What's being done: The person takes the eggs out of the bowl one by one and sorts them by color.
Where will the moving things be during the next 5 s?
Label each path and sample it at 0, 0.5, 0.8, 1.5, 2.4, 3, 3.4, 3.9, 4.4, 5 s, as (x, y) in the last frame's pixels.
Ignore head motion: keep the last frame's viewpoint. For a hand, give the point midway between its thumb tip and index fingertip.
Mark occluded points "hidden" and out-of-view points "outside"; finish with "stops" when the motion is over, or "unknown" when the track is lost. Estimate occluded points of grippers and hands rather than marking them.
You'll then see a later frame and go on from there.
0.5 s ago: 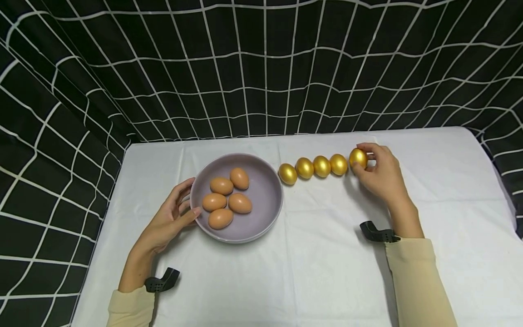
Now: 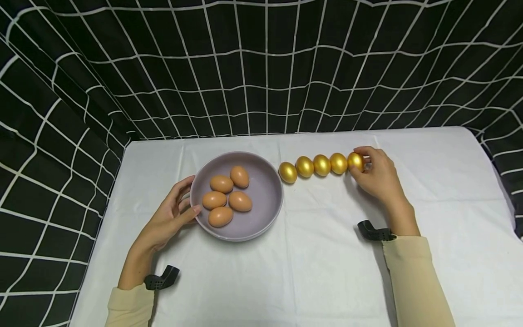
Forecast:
golden egg: (355, 163) (355, 160) (357, 162) (367, 161) stops
brown egg: (240, 202) (240, 202) (240, 202) (240, 202) (240, 202) (236, 201) (235, 200) (239, 198) (245, 189) (255, 180)
right hand: (357, 160) (357, 158) (354, 157) (303, 168) (249, 193) (244, 199) (245, 201) (251, 198) (257, 189) (266, 179)

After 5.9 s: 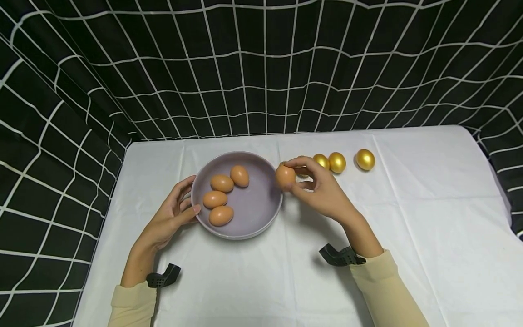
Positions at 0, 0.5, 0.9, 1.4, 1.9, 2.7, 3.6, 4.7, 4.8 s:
brown egg: (285, 178) (295, 183) (293, 189) (292, 194) stops
right hand: (295, 175) (305, 181) (300, 185) (299, 191) (299, 189) (294, 175) (254, 171) (249, 181) (248, 182)

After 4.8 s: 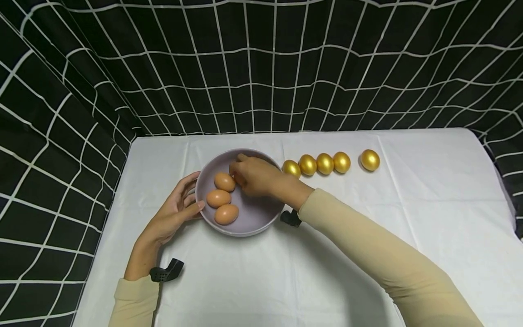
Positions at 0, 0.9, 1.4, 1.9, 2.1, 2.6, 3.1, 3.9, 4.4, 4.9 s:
brown egg: (239, 176) (245, 178) (254, 176) (260, 180) (266, 178) (290, 179) (313, 182) (317, 188) stops
right hand: (253, 180) (260, 183) (265, 177) (270, 178) (277, 177) (298, 176) (318, 179) (321, 183) (319, 186) (320, 181)

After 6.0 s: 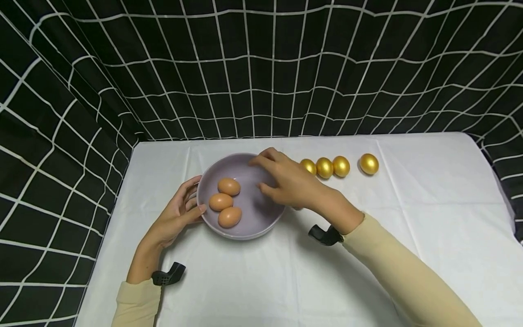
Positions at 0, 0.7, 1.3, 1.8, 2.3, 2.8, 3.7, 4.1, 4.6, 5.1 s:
brown egg: (229, 186) (227, 186) (225, 186) (226, 186) (228, 185) (235, 180) (255, 173) (270, 175) (291, 179) (312, 184)
right hand: (266, 175) (244, 184) (241, 187) (237, 190) (238, 187) (245, 179) (268, 171) (283, 174) (300, 178) (319, 181)

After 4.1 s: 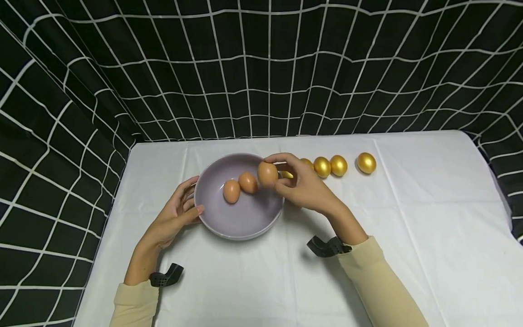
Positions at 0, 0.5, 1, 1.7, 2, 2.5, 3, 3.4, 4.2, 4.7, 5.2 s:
brown egg: (267, 174) (288, 179) (309, 183) (326, 188) (329, 189) stops
brown egg: (248, 183) (248, 183) (248, 183) (248, 183) (248, 183) (248, 183) (248, 183) (248, 183) (248, 183) (248, 183) (236, 188)
right hand: (280, 174) (297, 177) (317, 180) (330, 184) (332, 185) (334, 189) (333, 185) (327, 173) (274, 165) (256, 174) (250, 185)

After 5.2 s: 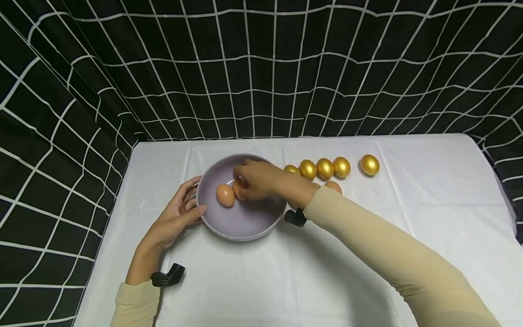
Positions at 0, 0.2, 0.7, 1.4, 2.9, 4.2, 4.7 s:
brown egg: (240, 189) (239, 188) (233, 185) (235, 182) (274, 172) (338, 176) (352, 182)
right hand: (252, 186) (251, 186) (243, 184) (247, 184) (283, 172) (340, 173) (353, 180)

